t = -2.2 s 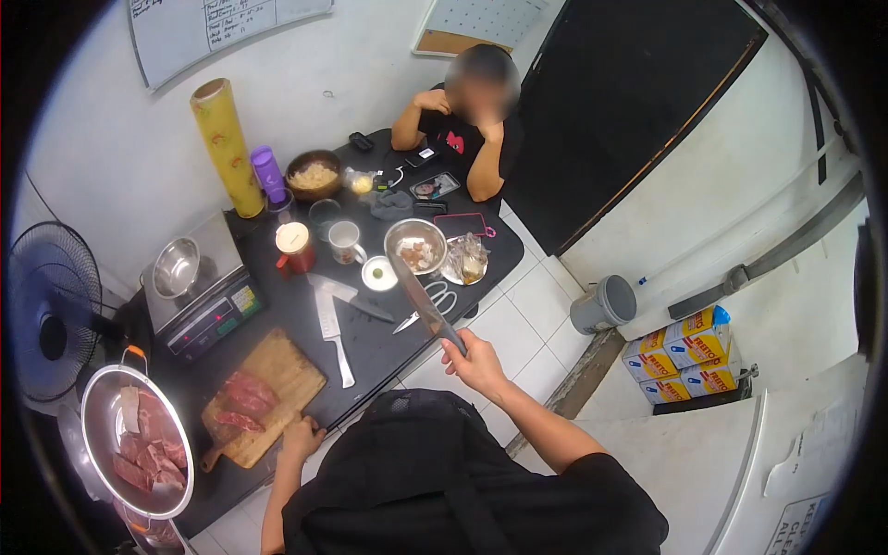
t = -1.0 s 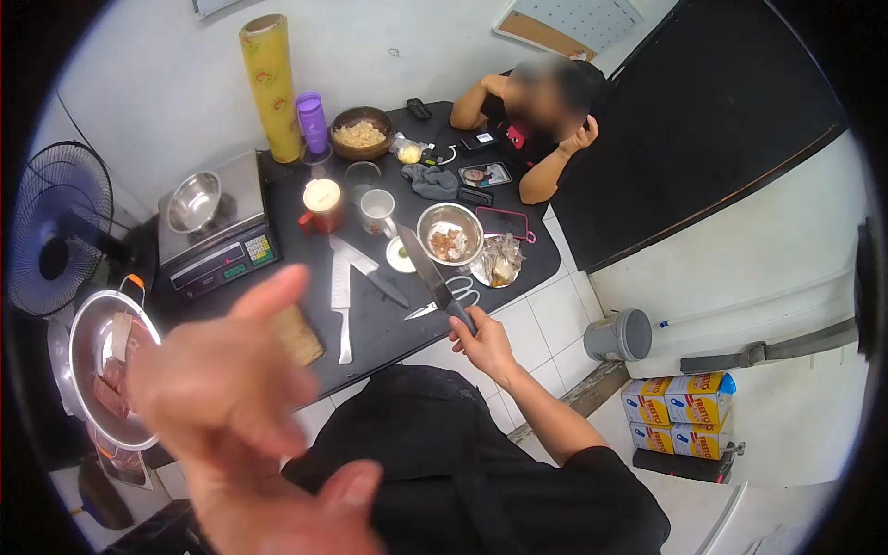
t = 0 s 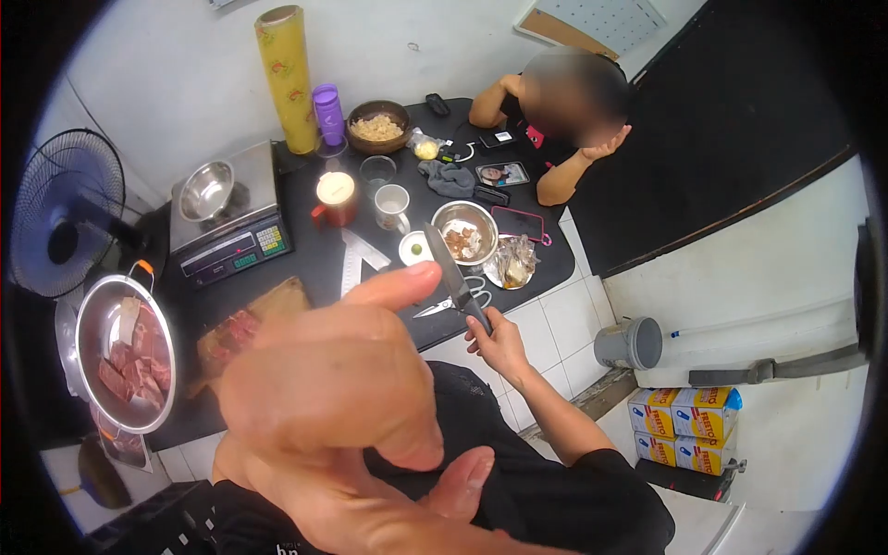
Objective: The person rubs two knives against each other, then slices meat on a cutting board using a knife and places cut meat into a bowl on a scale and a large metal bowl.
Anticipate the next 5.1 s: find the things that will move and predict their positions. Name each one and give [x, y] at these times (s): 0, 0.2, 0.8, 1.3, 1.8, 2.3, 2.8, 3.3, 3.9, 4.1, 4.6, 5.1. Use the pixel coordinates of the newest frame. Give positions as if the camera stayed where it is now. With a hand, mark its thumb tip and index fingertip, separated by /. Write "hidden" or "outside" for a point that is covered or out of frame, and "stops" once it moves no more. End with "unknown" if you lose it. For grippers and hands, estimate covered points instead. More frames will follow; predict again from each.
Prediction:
gray-handled kitchen knife: [454, 277] [446, 277] [299, 314] [299, 335] [316, 316] [308, 310] [296, 318] stops
small black device: [491, 196] hidden hidden hidden hidden hidden hidden hidden hidden hidden hidden [551, 309]
raw meat strip: [243, 341] [243, 341] [243, 341] [243, 341] [241, 331] [226, 336] [221, 345] [226, 352] stops
left hand: [445, 456]/[405, 386] [302, 323]/[322, 294] [237, 385]/[230, 383] [233, 353]/[208, 336] [257, 356]/[259, 337] [239, 367]/[239, 356] [234, 385]/[233, 374] [335, 403]/[340, 397] [500, 381]/[498, 382] [502, 374]/[502, 375] [508, 394]/[513, 392] [445, 342]/[460, 342]
right hand: [469, 320]/[473, 324] [462, 308]/[468, 310] [314, 328]/[328, 326] [313, 356]/[327, 356] [327, 336]/[340, 336] [318, 327]/[332, 330] [311, 336]/[311, 326] [451, 252]/[462, 254] [486, 171]/[502, 152] [491, 189]/[497, 167] [496, 196]/[494, 186] [540, 302]/[539, 292]

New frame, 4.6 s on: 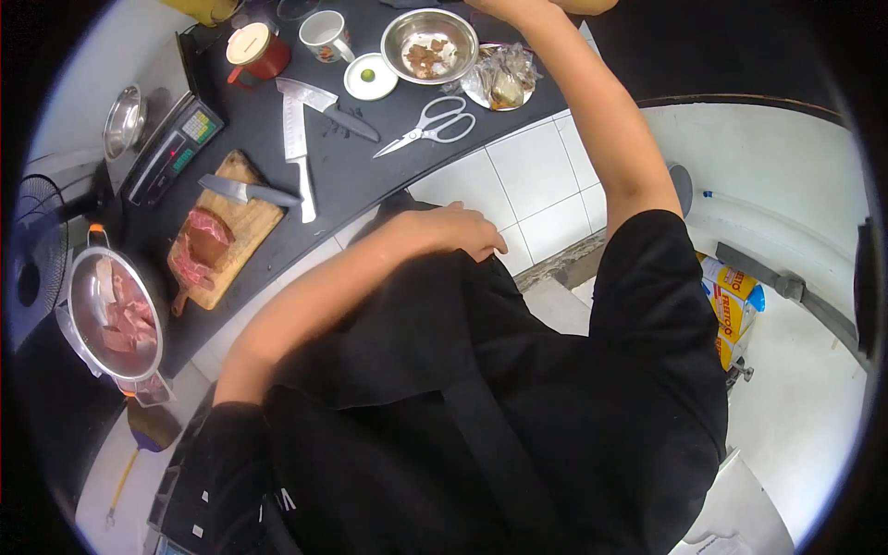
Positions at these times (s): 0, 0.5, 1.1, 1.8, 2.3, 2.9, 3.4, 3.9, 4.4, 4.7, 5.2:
small black device: hidden [512, 163] [483, 204] [436, 182] [362, 196] [294, 274] [299, 277] [295, 272] [303, 277] [307, 278] hidden
left hand: [487, 261]/[497, 254] [385, 200]/[407, 197] [392, 241]/[422, 237] [372, 211]/[400, 193] [301, 251]/[307, 244] [307, 303]/[318, 286] [301, 282]/[299, 270] [297, 278]/[292, 277] [292, 287]/[285, 283] [293, 305]/[289, 297] [304, 305]/[307, 303]
right hand: outside [524, 136]/[522, 120] [495, 211]/[477, 193] [470, 191]/[448, 168] [399, 200]/[375, 187] [322, 260]/[302, 267] [319, 286]/[291, 291] [310, 288]/[299, 274] [314, 271]/[314, 252] [328, 257]/[331, 243] [315, 246]/[325, 240]

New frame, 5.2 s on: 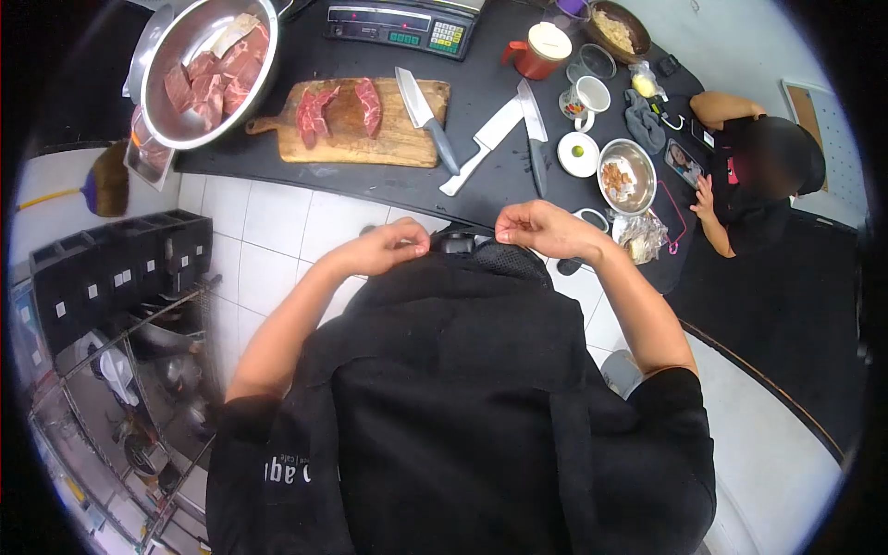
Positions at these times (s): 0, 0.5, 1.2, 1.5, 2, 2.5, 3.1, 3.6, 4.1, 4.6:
left hand: [422, 255]/[421, 255] [426, 239]/[431, 242] [417, 223]/[418, 219] [413, 233]/[407, 219] [419, 263]/[413, 259] [412, 269]/[407, 265] [403, 270]/[398, 268] [395, 268]/[392, 268] [324, 193]/[331, 192] [387, 107]/[365, 105]
right hand: [500, 234]/[503, 235] [490, 231]/[492, 232] [418, 238]/[439, 234] [429, 243]/[442, 234] [414, 237]/[427, 230] [434, 255]/[426, 252] [511, 236]/[498, 227] [552, 317]/[549, 308] [433, 154]/[442, 121] [411, 162]/[429, 141]

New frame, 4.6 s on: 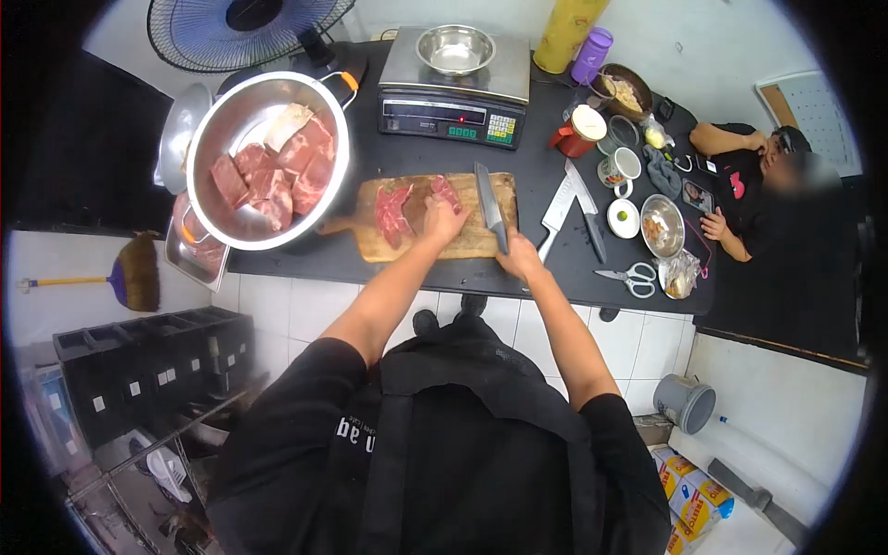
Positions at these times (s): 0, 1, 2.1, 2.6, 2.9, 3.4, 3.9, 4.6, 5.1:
gray-handled kitchen knife: [493, 211] [497, 207] [511, 257] [515, 257] [515, 252] [488, 233] [487, 234] [487, 231] [478, 215]
marbled raw meat strip: [447, 194] [449, 201] [457, 224] [466, 211] [449, 218] [464, 212] [466, 209] hidden hidden
left hand: [468, 203]/[442, 201] [455, 105]/[475, 87] [447, 234]/[442, 209] [456, 212]/[459, 212] [428, 216]/[430, 204] [472, 214]/[469, 208] stops
right hand: [497, 253]/[509, 231] [517, 238]/[520, 221] [507, 278]/[513, 283] [514, 277]/[520, 287] [514, 277]/[522, 286] [495, 262]/[505, 264] [495, 263]/[505, 262] [502, 266]/[504, 262] [489, 246]/[495, 245]

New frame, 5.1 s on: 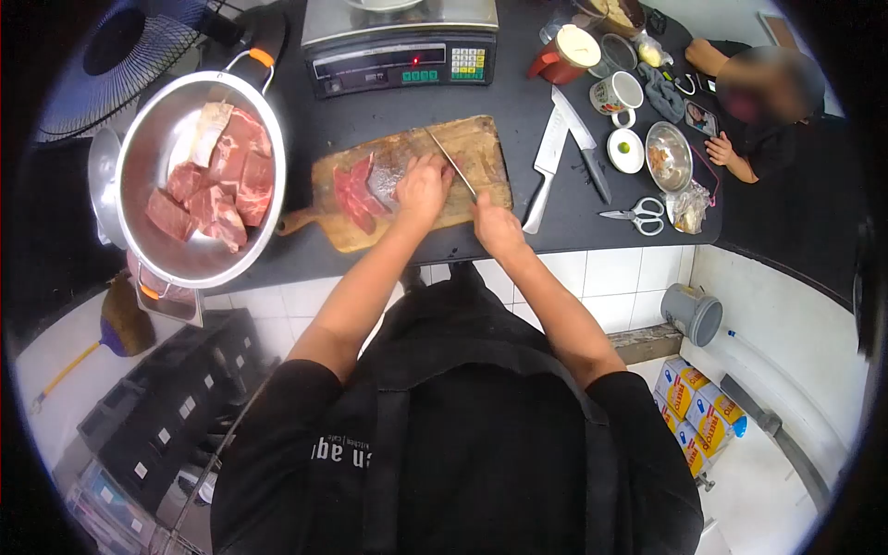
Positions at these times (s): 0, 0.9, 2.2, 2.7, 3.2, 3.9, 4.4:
gray-handled kitchen knife: [458, 172] [467, 188] [460, 178] [463, 179] [463, 177] [487, 214] [488, 217]
left hand: [449, 173]/[444, 166] [460, 113]/[460, 116] outside outside [256, 100]/[256, 98] [419, 191]/[416, 172] [192, 158]/[179, 152]
right hand: [478, 209]/[485, 206] [499, 218]/[480, 186] [478, 210]/[487, 200] [479, 209]/[490, 200] [475, 207]/[486, 192] [493, 240]/[501, 241] [496, 247]/[504, 249]

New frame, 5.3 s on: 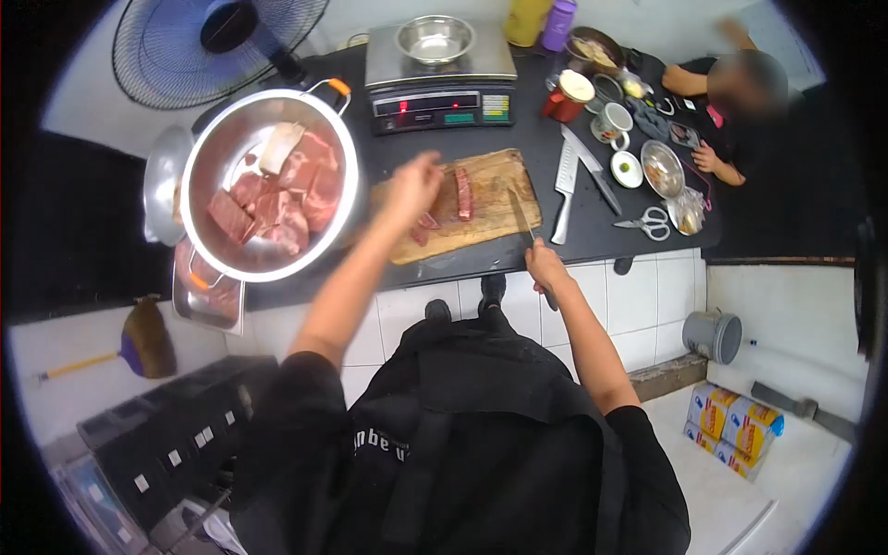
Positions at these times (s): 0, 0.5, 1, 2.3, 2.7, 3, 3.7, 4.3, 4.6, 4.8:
gray-handled kitchen knife: [524, 226] [529, 230] [545, 200] [486, 209] [483, 209] [481, 206] [469, 194] [502, 185] [497, 206] [513, 206]
thin meat slice: hidden hidden hidden hidden hidden hidden [475, 196] [499, 189] [503, 172] [503, 172]
left hand: [441, 174]/[433, 158] [478, 187]/[472, 184] [473, 184]/[470, 167] [466, 199]/[459, 174] [463, 195]/[456, 173] [463, 192]/[455, 172] [463, 194]/[456, 176] [473, 199]/[455, 188] [460, 192]/[457, 190] [469, 194]/[474, 187]
right hand: [533, 251]/[537, 253] [537, 248]/[539, 250] [585, 254]/[585, 239] [499, 237]/[508, 240] [494, 235]/[504, 240] [491, 233]/[502, 237] [479, 220]/[490, 223] [512, 211]/[522, 216] [513, 231]/[522, 236] [522, 231]/[531, 236]

